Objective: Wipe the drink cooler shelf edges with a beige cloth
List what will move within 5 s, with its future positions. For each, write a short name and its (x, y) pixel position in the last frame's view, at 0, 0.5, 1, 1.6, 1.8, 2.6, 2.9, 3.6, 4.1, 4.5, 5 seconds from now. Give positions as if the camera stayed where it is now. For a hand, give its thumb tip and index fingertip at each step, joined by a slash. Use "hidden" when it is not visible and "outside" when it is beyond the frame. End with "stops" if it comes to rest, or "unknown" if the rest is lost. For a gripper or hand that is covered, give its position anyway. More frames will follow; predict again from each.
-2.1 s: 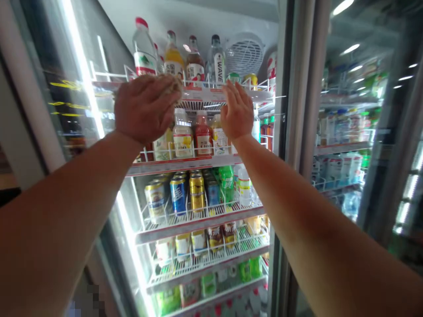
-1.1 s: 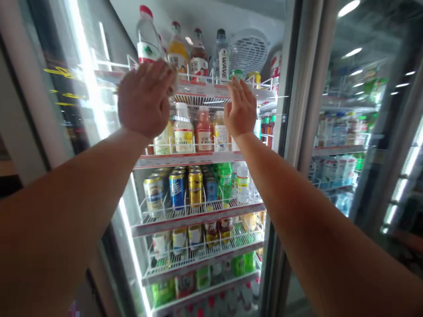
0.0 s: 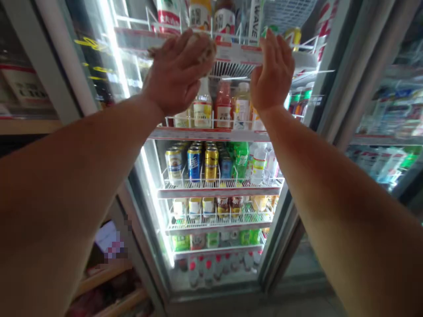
beige patterned cloth: (202, 48) (198, 72) (194, 69) (211, 80) (180, 47) (156, 43) (148, 42) (177, 59) (137, 45) (152, 50) (169, 59)
left hand: (198, 88)/(214, 61) (195, 92)/(207, 68) (192, 85)/(202, 57) (202, 111)/(218, 94) (195, 95)/(203, 68) (180, 87)/(176, 53) (183, 86)/(180, 56) (185, 100)/(191, 73) (169, 89)/(169, 57) (176, 94)/(181, 69) (183, 101)/(187, 75)
right hand: (261, 71)/(255, 39) (257, 82)/(261, 51) (261, 88)/(263, 53) (260, 87)/(261, 55) (261, 87)/(259, 56) (263, 86)/(260, 56) (263, 88)/(262, 57) (262, 88)/(261, 56) (262, 87)/(258, 57) stops

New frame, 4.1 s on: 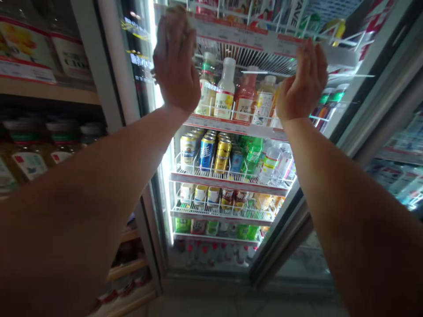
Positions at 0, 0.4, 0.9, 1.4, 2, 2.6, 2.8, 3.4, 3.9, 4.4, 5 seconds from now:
beige patterned cloth: (176, 21) (190, 28) (204, 39) (216, 53) (187, 32) (222, 67) (194, 39) (222, 66) (230, 33) (218, 31) (196, 17)
left hand: (198, 72)/(203, 38) (204, 77)/(213, 52) (209, 85)/(218, 59) (216, 95)/(225, 69) (207, 78)/(210, 50) (219, 103)/(231, 85) (210, 84)/(217, 60) (215, 100)/(230, 84) (225, 83)/(241, 57) (219, 77)/(231, 51) (206, 62)/(214, 29)
right hand: (292, 81)/(295, 47) (291, 82)/(294, 47) (289, 83)/(295, 49) (287, 84)/(293, 48) (289, 83)/(295, 50) (290, 84)/(296, 50) (290, 83)/(295, 49) (289, 83)/(294, 50) (289, 83)/(293, 50) (276, 88)/(276, 54) (278, 89)/(273, 58)

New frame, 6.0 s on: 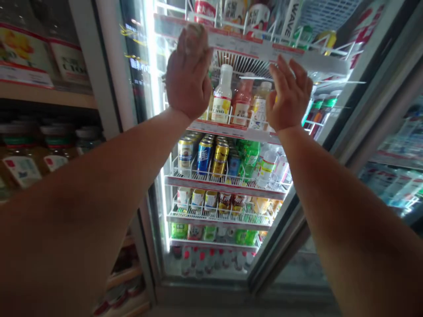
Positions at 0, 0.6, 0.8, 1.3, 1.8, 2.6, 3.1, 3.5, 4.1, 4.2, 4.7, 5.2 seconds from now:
beige patterned cloth: (196, 37) (208, 52) (214, 60) (223, 69) (199, 46) (199, 48) (214, 62) (220, 69) (207, 59) (200, 55) (221, 75) (220, 73)
left hand: (210, 80)/(216, 53) (213, 92)/(223, 69) (213, 93)/(225, 72) (217, 102)/(233, 87) (214, 89)/(220, 68) (212, 88)/(219, 66) (215, 97)/(226, 77) (218, 102)/(230, 84) (211, 94)/(223, 77) (208, 90)/(220, 73) (216, 103)/(230, 89) (214, 102)/(230, 83)

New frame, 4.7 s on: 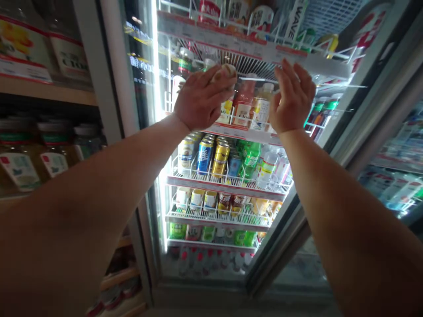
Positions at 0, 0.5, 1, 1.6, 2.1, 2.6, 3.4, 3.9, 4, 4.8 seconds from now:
beige patterned cloth: (225, 75) (224, 73) (217, 65) (212, 62) (217, 70) (219, 71) (225, 92) (285, 36) (283, 40) (286, 37)
left hand: (219, 103)/(233, 90) (217, 102)/(234, 84) (214, 95)/(224, 63) (207, 87)/(217, 63) (212, 94)/(224, 73) (214, 94)/(220, 76) (219, 105)/(229, 75) (215, 95)/(220, 73) (214, 95)/(220, 74) (200, 33)/outside
right hand: (278, 95)/(274, 67) (279, 95)/(275, 68) (278, 96)/(274, 67) (276, 94)/(274, 65) (277, 94)/(273, 66) (277, 93)/(274, 67) (233, 107)/(224, 86) (287, 67)/(289, 42) (286, 70)/(289, 48) (281, 66)/(292, 37)

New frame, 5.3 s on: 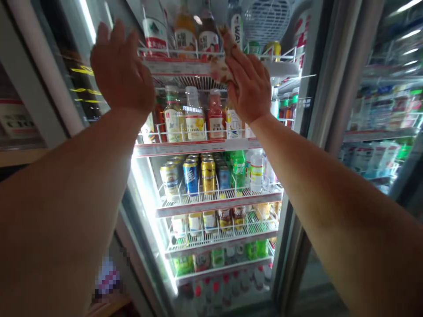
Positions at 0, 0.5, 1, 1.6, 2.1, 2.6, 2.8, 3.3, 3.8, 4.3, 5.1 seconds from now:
beige patterned cloth: (225, 60) (241, 57) (244, 54) (243, 59) (233, 66) (244, 61) (229, 74) (225, 78) (243, 65) (231, 73) (226, 80)
left hand: (135, 65)/(135, 34) (134, 66)/(133, 36) (134, 64)/(133, 36) (136, 68)/(138, 41) (136, 73)/(139, 45) stops
right hand: (233, 82)/(224, 57) (248, 76)/(234, 52) (247, 75)/(238, 52) (246, 81)/(240, 58) (240, 85)/(230, 62) (246, 78)/(238, 62) (235, 90)/(229, 70) (231, 93)/(221, 76) (245, 81)/(239, 62) (235, 90)/(225, 71) (234, 93)/(227, 72)

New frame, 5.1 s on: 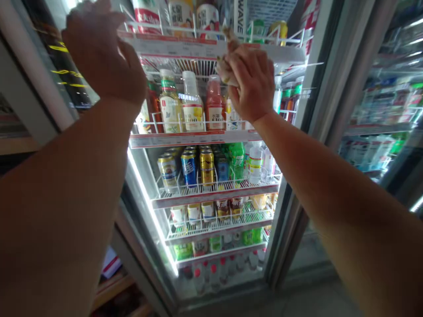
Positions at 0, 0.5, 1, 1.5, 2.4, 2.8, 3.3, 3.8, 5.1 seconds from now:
beige patterned cloth: (227, 63) (233, 58) (250, 48) (226, 66) (241, 57) (240, 56) (229, 65) (242, 55) (227, 70)
right hand: (236, 79)/(228, 54) (239, 76)/(230, 55) (251, 70)/(244, 46) (234, 79)/(226, 56) (241, 77)/(234, 54) (240, 77)/(233, 56) (235, 81)/(226, 62) (241, 77)/(234, 55) (232, 84)/(225, 66)

